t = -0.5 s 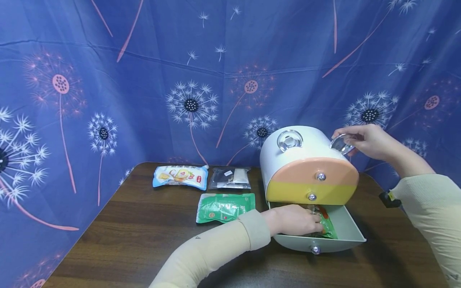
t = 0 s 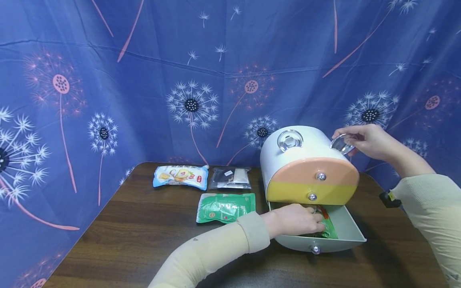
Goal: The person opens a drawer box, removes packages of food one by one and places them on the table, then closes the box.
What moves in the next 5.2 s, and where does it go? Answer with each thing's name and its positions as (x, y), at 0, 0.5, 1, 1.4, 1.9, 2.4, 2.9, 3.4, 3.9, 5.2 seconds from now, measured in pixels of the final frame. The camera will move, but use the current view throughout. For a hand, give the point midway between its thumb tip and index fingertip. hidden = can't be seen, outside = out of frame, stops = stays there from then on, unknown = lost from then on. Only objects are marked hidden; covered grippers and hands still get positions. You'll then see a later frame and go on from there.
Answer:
green and brown soup packet: (316, 226) (317, 229) (318, 229) (319, 230) (322, 230) (324, 230) (323, 230) (315, 225) (299, 217) (245, 197)
left hand: (324, 231) (326, 225) (328, 222) (329, 222) (331, 221) (332, 222) (330, 222) (320, 216) (308, 209) (242, 193)

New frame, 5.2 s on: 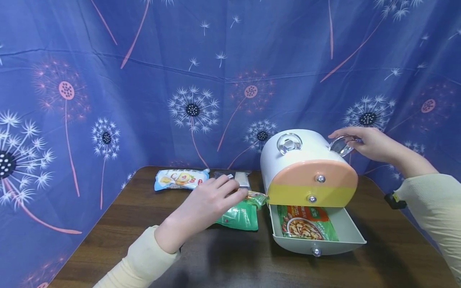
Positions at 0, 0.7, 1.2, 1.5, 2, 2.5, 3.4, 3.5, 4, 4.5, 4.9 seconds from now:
green and brown soup packet: (246, 198) (211, 196) (199, 189) (195, 189) (185, 193) (180, 196) (179, 199) (178, 200) (176, 201) (175, 203) (180, 210)
left hand: (243, 194) (210, 193) (194, 191) (188, 192) (180, 195) (174, 198) (173, 205) (173, 206) (173, 210) (172, 218) (177, 217)

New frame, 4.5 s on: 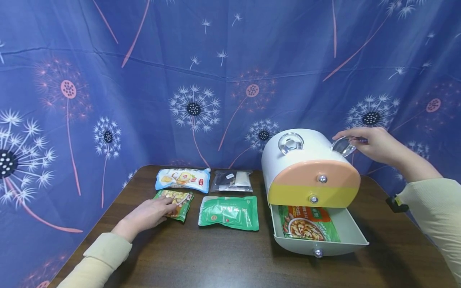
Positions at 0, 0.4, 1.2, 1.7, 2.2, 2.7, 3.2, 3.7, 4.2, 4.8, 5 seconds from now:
left hand: (173, 217) (177, 216) (191, 209) (201, 205) (215, 199) (231, 190) (251, 184) (272, 186) (291, 195) (303, 210) (308, 218)

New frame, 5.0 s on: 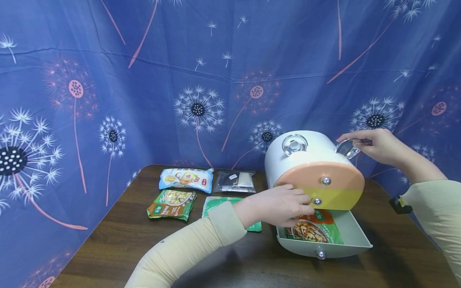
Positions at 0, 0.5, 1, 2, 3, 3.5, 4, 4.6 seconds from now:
green and red soup packet: (313, 226) (313, 226) (313, 226) (322, 226) (322, 226) (325, 224) (326, 222) (328, 221)
left hand: (311, 220) (318, 230) (320, 236) (322, 238) (324, 237) (330, 234) (331, 230) (331, 224)

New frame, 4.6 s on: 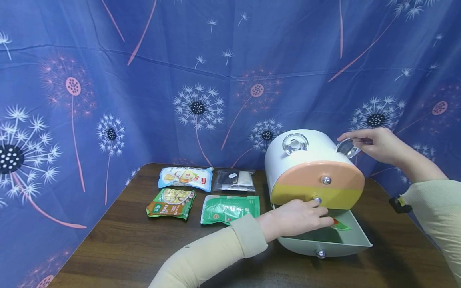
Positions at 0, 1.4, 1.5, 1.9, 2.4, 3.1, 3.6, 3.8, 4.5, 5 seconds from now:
green and red soup packet: (330, 222) (333, 218) (331, 216) (321, 212) (300, 211) (266, 211) (251, 218) (248, 221) (244, 241) (243, 247)
left hand: (332, 224) (329, 218) (326, 215) (314, 210) (293, 209) (259, 212) (246, 222) (243, 228) (243, 249) (241, 259)

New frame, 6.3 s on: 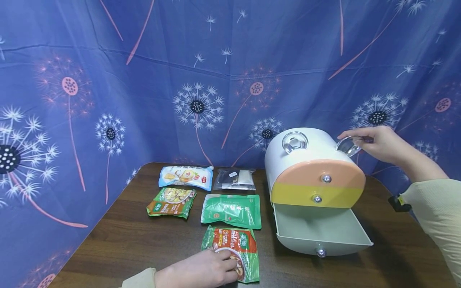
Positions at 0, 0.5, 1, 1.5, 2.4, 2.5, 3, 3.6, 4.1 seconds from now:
left hand: (238, 285) outside outside (250, 275) (284, 258) (288, 258) (306, 254) (330, 259) (338, 264)

